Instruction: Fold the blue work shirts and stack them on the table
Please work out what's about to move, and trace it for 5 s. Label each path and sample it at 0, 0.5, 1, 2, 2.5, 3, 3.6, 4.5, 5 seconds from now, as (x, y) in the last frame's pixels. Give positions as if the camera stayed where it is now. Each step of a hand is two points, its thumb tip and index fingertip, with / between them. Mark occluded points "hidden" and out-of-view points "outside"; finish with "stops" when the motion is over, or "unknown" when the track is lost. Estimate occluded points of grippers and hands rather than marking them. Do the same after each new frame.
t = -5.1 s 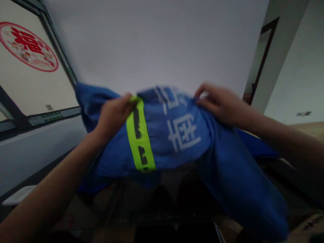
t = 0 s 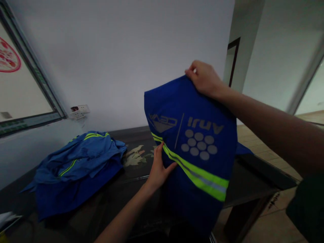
dark blue work shirt with reflective stripe: (193, 148) (175, 151) (166, 158) hidden (117, 179) (117, 175) (89, 155) (79, 155) (79, 155)
dark blue work shirt with reflective stripe: (243, 149) (243, 149) (243, 149) (243, 149) (243, 149) (243, 149) (243, 149) (243, 149) (209, 144)
left hand: (174, 162)/(166, 145) (127, 134)/(128, 141) unknown
right hand: (186, 72)/(188, 74) (190, 108)/(192, 109) unknown

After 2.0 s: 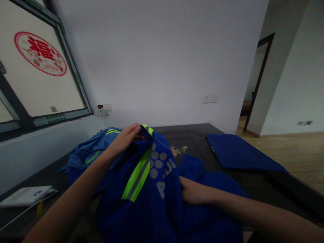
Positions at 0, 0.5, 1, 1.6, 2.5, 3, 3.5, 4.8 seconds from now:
dark blue work shirt with reflective stripe: (154, 189) (138, 174) (134, 170) (110, 148) (103, 147) stops
dark blue work shirt with reflective stripe: (240, 153) (240, 153) (240, 153) (240, 153) (240, 153) (228, 153) hidden (188, 189)

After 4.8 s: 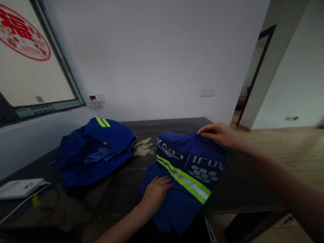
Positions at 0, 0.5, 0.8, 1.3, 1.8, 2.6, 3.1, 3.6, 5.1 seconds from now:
dark blue work shirt with reflective stripe: (183, 179) (175, 157) (157, 86) (154, 146) (161, 163) (157, 175) (131, 174) (84, 144) hidden
left hand: (170, 190)/(176, 187) (136, 139)/(137, 142) (78, 44)/(92, 54) (122, 100)/(121, 105) (117, 87)/(118, 92) (130, 181)/(130, 157) unknown
right hand: (198, 135)/(197, 137) (201, 134)/(209, 134) (209, 56)/(208, 75) (190, 118)/(198, 121) (176, 155)/(166, 144) (167, 139)/(162, 133) (147, 151)/(142, 141) (168, 185)/(166, 186) (177, 166)/(175, 169)

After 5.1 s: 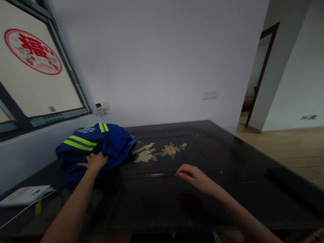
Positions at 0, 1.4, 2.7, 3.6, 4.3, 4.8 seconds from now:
right hand: (178, 173)/(177, 177) (162, 167)/(168, 174) (162, 167)/(167, 176) (161, 167)/(168, 177) (161, 171)/(163, 173) (162, 172)/(166, 175)

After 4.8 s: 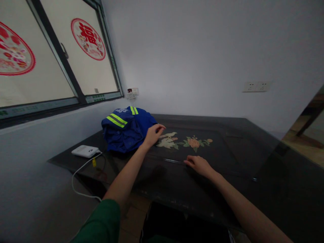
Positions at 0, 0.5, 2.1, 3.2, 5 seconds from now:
dark blue work shirt with reflective stripe: (122, 126) (122, 126) (193, 162) (198, 194) (197, 192)
left hand: (162, 129)/(164, 130) (117, 125)/(116, 122) (203, 96)/(204, 95) (175, 155)/(176, 149) unknown
right hand: (185, 162)/(188, 165) (186, 162)/(188, 164) (209, 149)/(201, 143) (202, 153)/(201, 146) (258, 148)/(253, 143)

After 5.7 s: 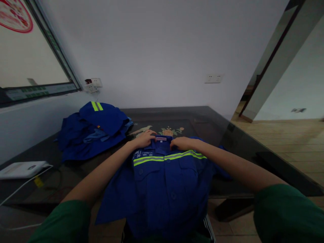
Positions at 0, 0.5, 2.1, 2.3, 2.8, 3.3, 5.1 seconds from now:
dark blue work shirt with reflective stripe: (167, 182) (166, 176) (165, 180) (166, 181) (169, 180) (166, 155) (164, 111)
left hand: (150, 140)/(156, 142) (150, 125)/(148, 124) (141, 142)/(141, 147) (142, 144)/(141, 144) (136, 138)/(133, 137) unknown
right hand: (178, 148)/(171, 152) (180, 125)/(179, 123) (180, 140)/(180, 137) (180, 138)/(180, 137) (190, 127)/(191, 128) (223, 78)/(224, 83) (232, 55)/(227, 62)

